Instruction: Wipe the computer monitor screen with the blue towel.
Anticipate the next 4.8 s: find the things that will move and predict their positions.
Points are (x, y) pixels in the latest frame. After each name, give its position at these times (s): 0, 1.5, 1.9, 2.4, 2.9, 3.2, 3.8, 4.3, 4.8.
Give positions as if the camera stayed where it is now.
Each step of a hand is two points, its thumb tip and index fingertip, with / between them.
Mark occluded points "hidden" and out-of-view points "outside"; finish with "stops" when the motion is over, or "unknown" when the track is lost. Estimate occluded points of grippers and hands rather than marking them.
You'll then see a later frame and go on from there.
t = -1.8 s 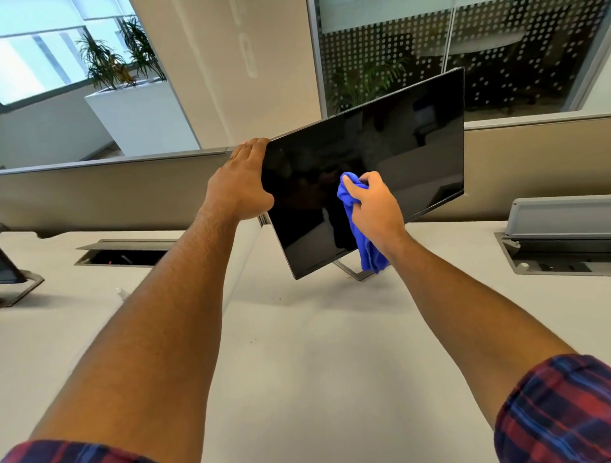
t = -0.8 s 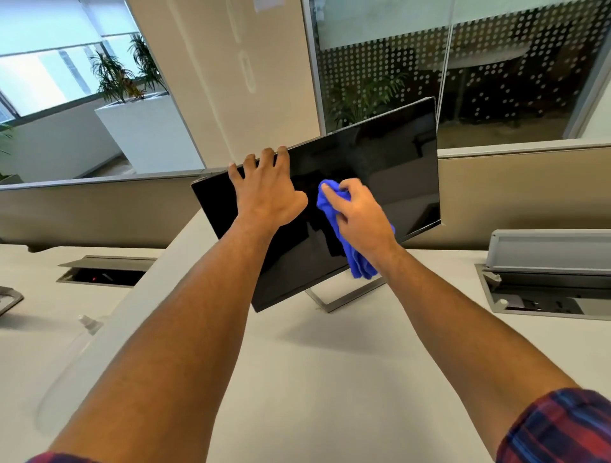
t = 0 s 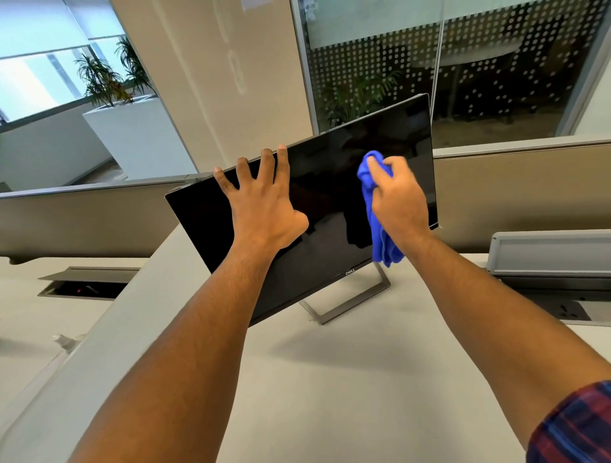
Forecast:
blue towel: (378, 207) (430, 204) (406, 211) (375, 234) (348, 241) (326, 247) (283, 269) (257, 275) (279, 289)
left hand: (292, 212)/(278, 149) (296, 212)/(280, 149) (296, 212)/(281, 150) (292, 206)/(280, 147) (224, 227)/(221, 165) (194, 253)/(188, 180) (173, 229)/(184, 178) (179, 229)/(185, 178) (181, 229)/(186, 180)
right hand: (373, 179)/(373, 163) (433, 168)/(430, 149) (410, 178)/(413, 161) (358, 219)/(357, 196) (343, 211)/(355, 199) (329, 214)/(341, 193) (283, 248)/(288, 215) (230, 273)/(214, 248) (263, 273)/(251, 246)

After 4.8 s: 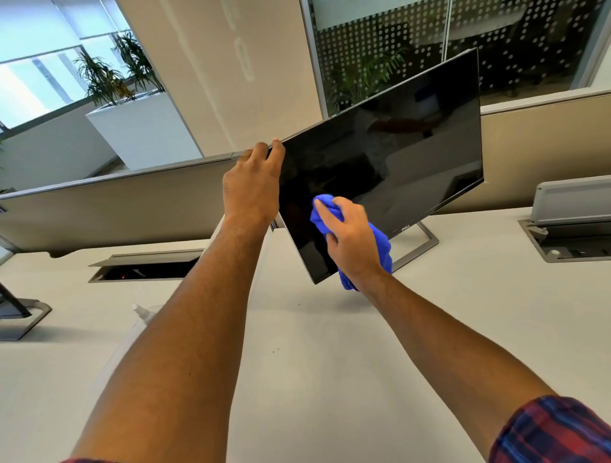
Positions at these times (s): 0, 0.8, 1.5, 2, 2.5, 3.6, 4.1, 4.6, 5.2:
blue towel: (353, 241) (378, 236) (397, 219) (423, 207) (439, 182) (473, 182) (440, 208) (414, 221) (384, 246)
left hand: (267, 187)/(272, 139) (278, 209)/(272, 141) (314, 205)/(277, 140) (333, 177)/(291, 130) (358, 170)/(325, 123) (356, 170)/(323, 122) (355, 173)/(323, 119) (350, 176)/(322, 116) (315, 174)/(303, 121)
right hand: (336, 228)/(326, 203) (358, 227)/(342, 207) (389, 207)/(380, 181) (415, 194)/(407, 169) (435, 166)/(427, 143) (472, 157)/(475, 137) (436, 190)/(435, 168) (395, 212)/(393, 190) (369, 226)/(369, 204)

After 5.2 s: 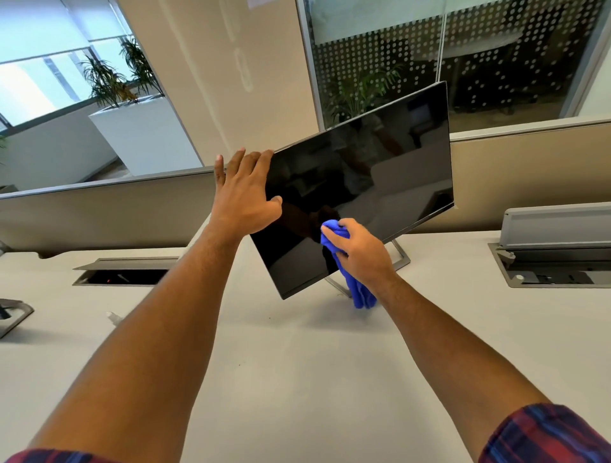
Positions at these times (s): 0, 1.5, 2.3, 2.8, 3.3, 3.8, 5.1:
blue towel: (348, 266) (319, 289) (327, 305) (335, 298) (355, 290) (389, 268) (427, 250)
left hand: (277, 197)/(267, 146) (241, 214)/(252, 154) (249, 221)/(252, 157) (272, 226)/(255, 158) (302, 208)/(281, 145) (328, 198)/(300, 140) (336, 190)/(298, 143)
right hand: (335, 246)/(336, 225) (294, 284)/(283, 263) (307, 298)/(293, 280) (332, 289)/(319, 270) (349, 285)/(338, 265) (371, 262)/(365, 239) (422, 236)/(414, 220)

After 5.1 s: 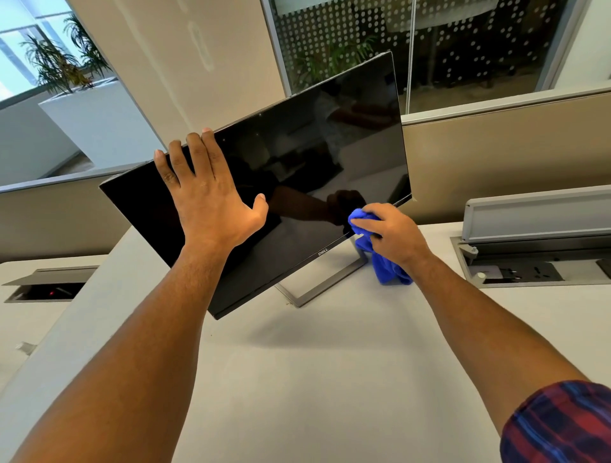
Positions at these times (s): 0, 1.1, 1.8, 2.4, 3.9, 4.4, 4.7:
blue towel: (380, 251) (401, 240) (402, 239) (371, 261) (343, 289) (281, 316) (298, 317)
left hand: (259, 192)/(204, 136) (258, 187)/(203, 136) (260, 188)/(206, 136) (261, 189)/(205, 137) (254, 197)/(203, 140) (249, 200)/(201, 137) (250, 204)/(201, 139)
right hand: (375, 235)/(365, 218) (403, 215)/(406, 202) (405, 214)/(405, 202) (335, 271)/(326, 252) (290, 292)/(291, 277) (242, 335)/(225, 320) (300, 286)/(292, 279)

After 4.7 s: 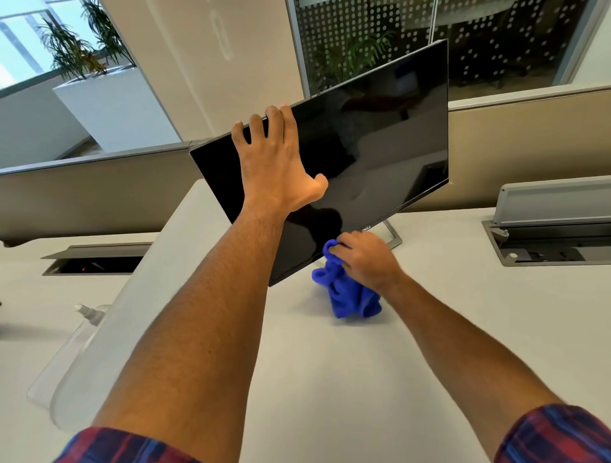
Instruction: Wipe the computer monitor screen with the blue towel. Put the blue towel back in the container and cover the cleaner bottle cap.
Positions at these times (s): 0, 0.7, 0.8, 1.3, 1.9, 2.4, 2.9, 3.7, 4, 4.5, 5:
blue towel: (346, 286) (443, 217) (449, 214) (481, 239) outside outside outside outside outside outside outside
left hand: (319, 175)/(279, 112) (317, 170)/(279, 112) (316, 170)/(279, 112) (348, 188)/(323, 122) (461, 374)/(455, 384) (485, 459)/outside (433, 431)/(420, 442) (463, 440)/outside outside outside outside
right hand: (348, 258)/(340, 252) (460, 188)/(457, 181) (466, 183)/(464, 176) (463, 212)/(467, 186) (464, 398)/(458, 370) outside/(502, 435) (522, 461)/outside outside outside outside/(541, 438) outside/(544, 441)

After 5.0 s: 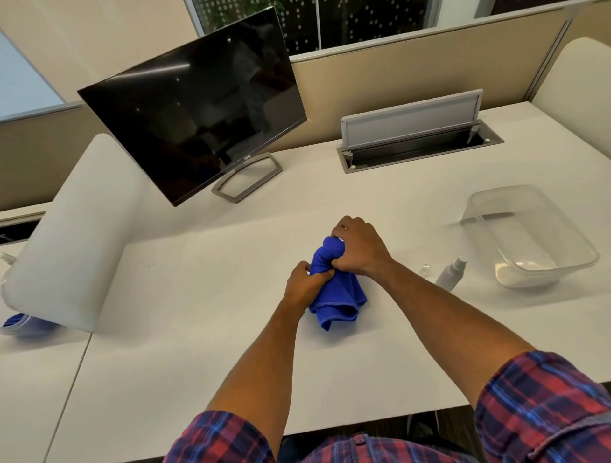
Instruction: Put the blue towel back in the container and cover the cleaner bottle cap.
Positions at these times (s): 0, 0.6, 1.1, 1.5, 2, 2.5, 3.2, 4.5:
blue towel: (335, 284) (362, 208) (479, 184) (521, 239) (532, 246) stops
small white spray bottle: (451, 275) (451, 275) (451, 275) (451, 275) (451, 275) (451, 275) (440, 274) (383, 266)
small clear bottle cap: (425, 270) (425, 270) (425, 270) (425, 270) (425, 270) (425, 270) (451, 262) (397, 252)
left hand: (332, 270)/(320, 274) (356, 201)/(367, 202) (471, 203)/(470, 204) (502, 254)/(500, 246) (508, 253)/(500, 243) (413, 252)/(420, 239) (463, 284)/(444, 276) (399, 267)/(377, 273)
right hand: (337, 263)/(335, 245) (367, 220)/(362, 186) (501, 194)/(495, 167) (546, 249)/(530, 233) (539, 249)/(532, 251) (483, 258)/(465, 236) (443, 271)/(436, 265) (404, 253)/(400, 245)

